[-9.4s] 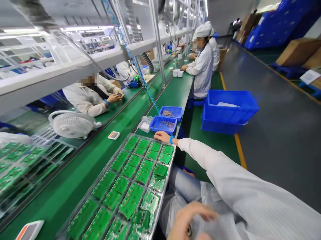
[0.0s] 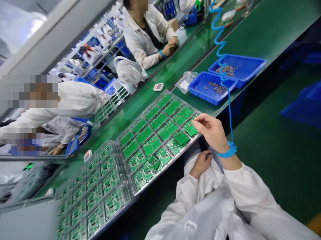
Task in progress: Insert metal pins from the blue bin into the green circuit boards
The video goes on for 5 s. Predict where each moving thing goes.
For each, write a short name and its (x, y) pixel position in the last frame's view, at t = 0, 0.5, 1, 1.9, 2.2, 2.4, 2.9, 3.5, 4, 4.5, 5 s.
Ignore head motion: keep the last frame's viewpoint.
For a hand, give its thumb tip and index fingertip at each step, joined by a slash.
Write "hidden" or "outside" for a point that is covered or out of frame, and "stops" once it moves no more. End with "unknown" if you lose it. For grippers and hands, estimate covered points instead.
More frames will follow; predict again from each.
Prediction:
small metal pin: (193, 122) (182, 140) (170, 144) (168, 148) (167, 150) (168, 152) (167, 155) (170, 154) (171, 155) (171, 154) (169, 156)
left hand: (212, 156)/(214, 154) (182, 150)/(179, 143) (171, 151)/(170, 144) (169, 150)/(164, 148) (166, 152)/(160, 150) (167, 152)/(161, 150) (167, 156)/(161, 151) (172, 155)/(170, 152) (172, 155)/(171, 156) (171, 156)/(172, 160) (168, 155)/(168, 159)
right hand: (191, 122)/(192, 123) (181, 140)/(182, 141) (167, 148)/(171, 147) (169, 149)/(169, 149) (169, 150)/(169, 152) (170, 152)/(170, 154) (170, 156)/(168, 157) (173, 154)/(172, 155) (173, 154)/(173, 156) (173, 154)/(171, 155) (172, 156)/(169, 157)

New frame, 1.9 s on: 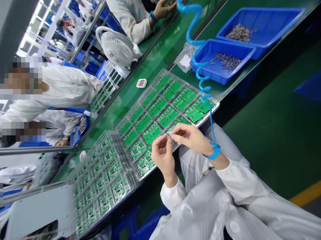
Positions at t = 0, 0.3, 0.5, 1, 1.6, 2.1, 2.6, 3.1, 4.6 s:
small metal pin: (170, 136) (169, 139) (170, 141) (169, 144) (172, 142) (173, 143) (172, 143) (170, 145) (173, 142)
left hand: (171, 138)/(165, 136) (167, 141)/(161, 139) (168, 141)/(162, 138) (168, 145)/(162, 140) (174, 144)/(171, 141) (173, 144)/(173, 145) (173, 145)/(174, 149) stops
right hand: (171, 137)/(171, 138) (170, 139)/(171, 141) (172, 140)/(172, 143) (172, 145)/(169, 147) (175, 142)/(173, 144) (175, 143)/(175, 145) (175, 143)/(173, 144) (174, 145)/(171, 146) (175, 142)/(173, 142)

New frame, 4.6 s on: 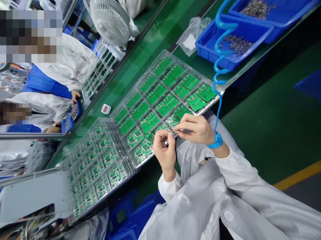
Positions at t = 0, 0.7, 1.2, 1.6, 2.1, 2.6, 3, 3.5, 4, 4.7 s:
small metal pin: (172, 131) (172, 129) (178, 123) (188, 110) (189, 109) (188, 110) (187, 110) (184, 113) stops
left hand: (171, 132)/(171, 137) (171, 131)/(172, 136) (168, 130)/(168, 133) (163, 127)/(164, 129) (148, 137)/(149, 137) (150, 123)/(151, 124) (143, 135)/(144, 134) (156, 137)/(151, 139) (145, 141)/(145, 146) (160, 134)/(160, 132)
right hand: (175, 130)/(173, 130) (176, 130)/(172, 129) (179, 123)/(178, 125) (189, 111)/(189, 113) (190, 110)/(189, 112) (189, 111)/(188, 113) (188, 111)/(187, 113) (185, 114)/(184, 116) stops

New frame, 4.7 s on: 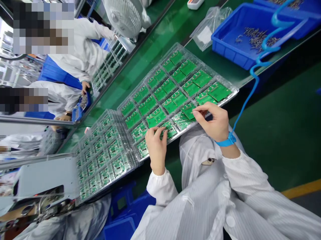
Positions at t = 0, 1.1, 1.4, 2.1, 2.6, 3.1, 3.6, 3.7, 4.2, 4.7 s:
small metal pin: (192, 111) (181, 123) (173, 131) (173, 130) (171, 130) (171, 130) (172, 129) (173, 129) (172, 132) (170, 133)
green circuit board: (160, 135) (157, 131) (167, 130) stops
left hand: (165, 130)/(166, 128) (155, 131)/(158, 129) (170, 132)/(170, 128) (172, 134)/(171, 133) (169, 133)/(169, 132) (170, 135)/(171, 134) (170, 133)/(169, 129) (171, 133)/(170, 130) (169, 133)/(168, 131) (167, 131)/(167, 132)
right hand: (194, 112)/(193, 113) (183, 123)/(182, 125) (175, 132)/(174, 133) (174, 131)/(174, 132) (173, 131)/(172, 132) (172, 131)/(173, 134) (173, 131)/(174, 134) (173, 131)/(174, 134) (172, 134)/(171, 134) (170, 135)/(170, 135)

